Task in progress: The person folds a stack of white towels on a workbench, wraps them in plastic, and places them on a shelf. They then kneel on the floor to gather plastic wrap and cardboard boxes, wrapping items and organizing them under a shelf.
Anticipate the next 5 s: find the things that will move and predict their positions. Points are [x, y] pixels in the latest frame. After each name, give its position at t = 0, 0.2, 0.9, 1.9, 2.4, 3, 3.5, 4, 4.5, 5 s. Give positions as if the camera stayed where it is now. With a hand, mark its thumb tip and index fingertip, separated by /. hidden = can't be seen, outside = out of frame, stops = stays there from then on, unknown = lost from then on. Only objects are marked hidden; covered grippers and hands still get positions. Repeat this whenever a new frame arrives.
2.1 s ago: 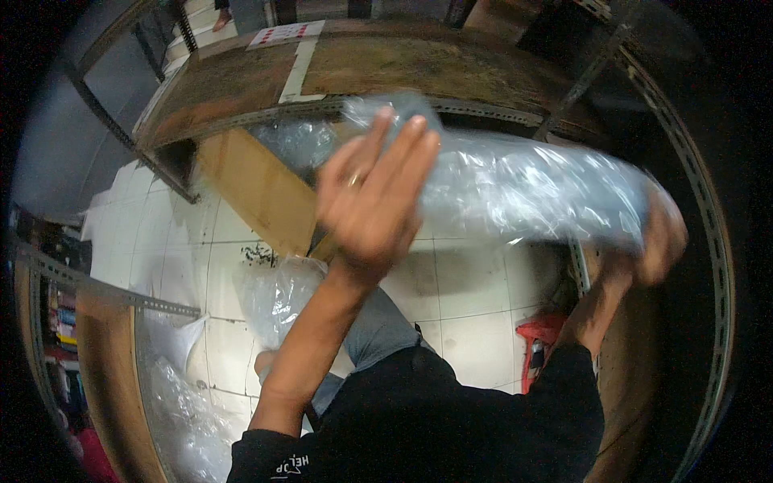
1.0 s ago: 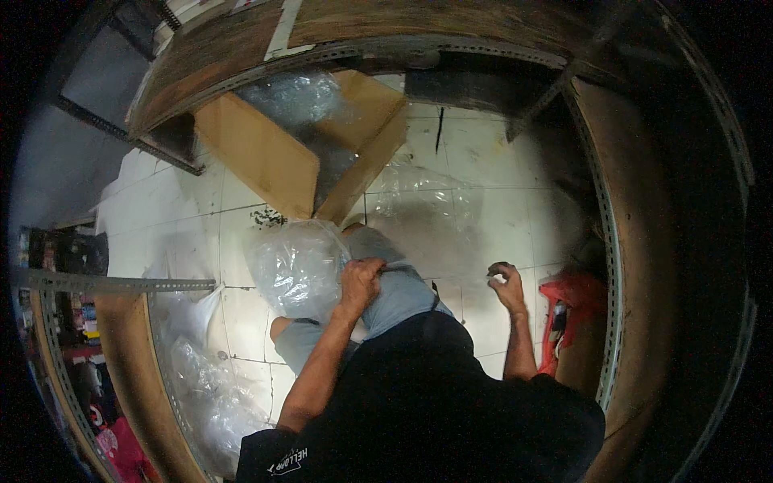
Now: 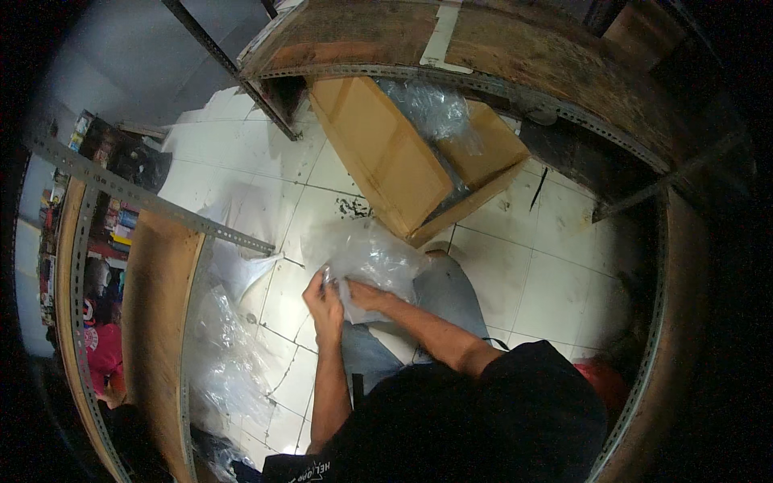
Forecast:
flat clear plastic bag: [377, 260] [377, 275] hidden hidden hidden hidden hidden hidden hidden hidden
brown cardboard box: [417, 157] [417, 157] [430, 155] [417, 154] [405, 141] [395, 145] [405, 146] [420, 144] stops
crumpled clear plastic wrap: hidden hidden hidden hidden hidden hidden hidden hidden [411, 161] [420, 148]
left hand: [330, 276]/[331, 263] [330, 285]/[334, 270] [449, 226]/[438, 173] [404, 213]/[401, 206] [412, 219]/[407, 205] [399, 218]/[394, 213] [384, 220]/[378, 219] [389, 216]/[384, 216] [390, 219]/[384, 219] [394, 215]/[390, 211]
right hand: [346, 293]/[344, 283] [333, 297]/[332, 287] [459, 191]/[449, 186] [433, 195]/[431, 180] [438, 169]/[438, 153] [437, 189]/[437, 174] [392, 166]/[386, 147] [419, 184]/[423, 172] [397, 138]/[405, 126] [417, 156]/[425, 150]

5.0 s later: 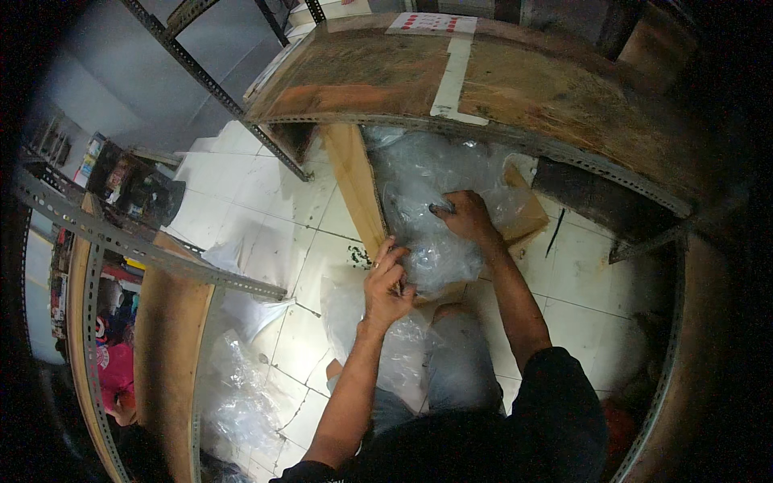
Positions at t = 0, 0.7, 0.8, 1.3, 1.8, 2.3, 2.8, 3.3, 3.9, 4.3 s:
brown cardboard box: [429, 208] [433, 214] [433, 214] [433, 214] [433, 214] [433, 214] [433, 214] [433, 214] [408, 211] [409, 199]
crumpled clear plastic wrap: [435, 199] [450, 195] [451, 195] [455, 198] [443, 180] [330, 232] [232, 389] stops
large wad of clear plastic: hidden hidden hidden hidden hidden [467, 235] [462, 234] [472, 234] [444, 236] [466, 206]
left hand: [406, 281]/[401, 279] [457, 270]/[452, 249] [463, 279]/[469, 259] [478, 275]/[474, 253] [481, 217]/[469, 209] [259, 300]/[265, 276] [460, 262]/[461, 245] [466, 265]/[465, 255] [391, 284]/[384, 257] [398, 285]/[394, 265]
right hand: [432, 212]/[440, 203] [512, 198]/[517, 192] [514, 200]/[531, 181] [517, 181]/[512, 159] [512, 196]/[511, 162] [513, 193]/[515, 175] [508, 206]/[501, 186] [466, 267]/[466, 197] [431, 226]/[437, 206] [391, 154]/[403, 140]

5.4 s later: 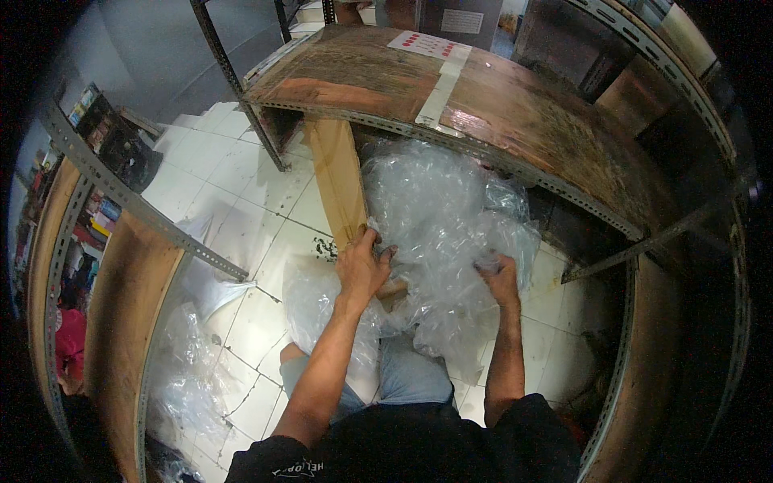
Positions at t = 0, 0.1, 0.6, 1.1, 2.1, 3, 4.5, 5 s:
brown cardboard box: [399, 211] [399, 211] [394, 203] [389, 203] [386, 198] [401, 212] [393, 218] [421, 215]
large wad of clear plastic: [441, 235] [442, 229] [446, 235] [555, 320] stops
crumpled clear plastic sheet: hidden hidden hidden [432, 219] [454, 190] [472, 218] [455, 239] [503, 290]
left hand: [380, 257]/[375, 240] [375, 255]/[370, 237] [360, 262]/[358, 241] [355, 265]/[353, 243] [355, 274]/[356, 251] [379, 260]/[373, 226] [400, 271]/[404, 245] [357, 268]/[359, 247]
right hand: [476, 266]/[480, 257] [491, 261]/[494, 253] [512, 276]/[531, 222] [438, 251]/[438, 216] [357, 164]/[359, 152] [520, 216]/[519, 218] [474, 253]/[483, 229] [397, 244]/[400, 230]

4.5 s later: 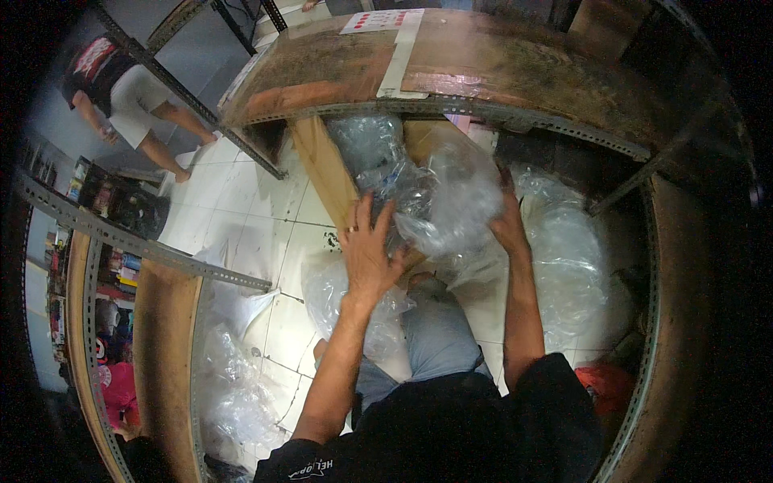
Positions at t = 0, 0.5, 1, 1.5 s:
brown cardboard box: [380, 193] [413, 184] [425, 187] [435, 191]
crumpled clear plastic sheet: [453, 199] [516, 242] [506, 256] [520, 284]
left hand: [400, 243]/[397, 216] [361, 249]/[358, 229] [369, 245]/[369, 219] [407, 267]/[405, 236]
right hand: [477, 210]/[482, 183] [407, 217]/[407, 203] [510, 261]/[526, 254] [569, 305]/[568, 304]

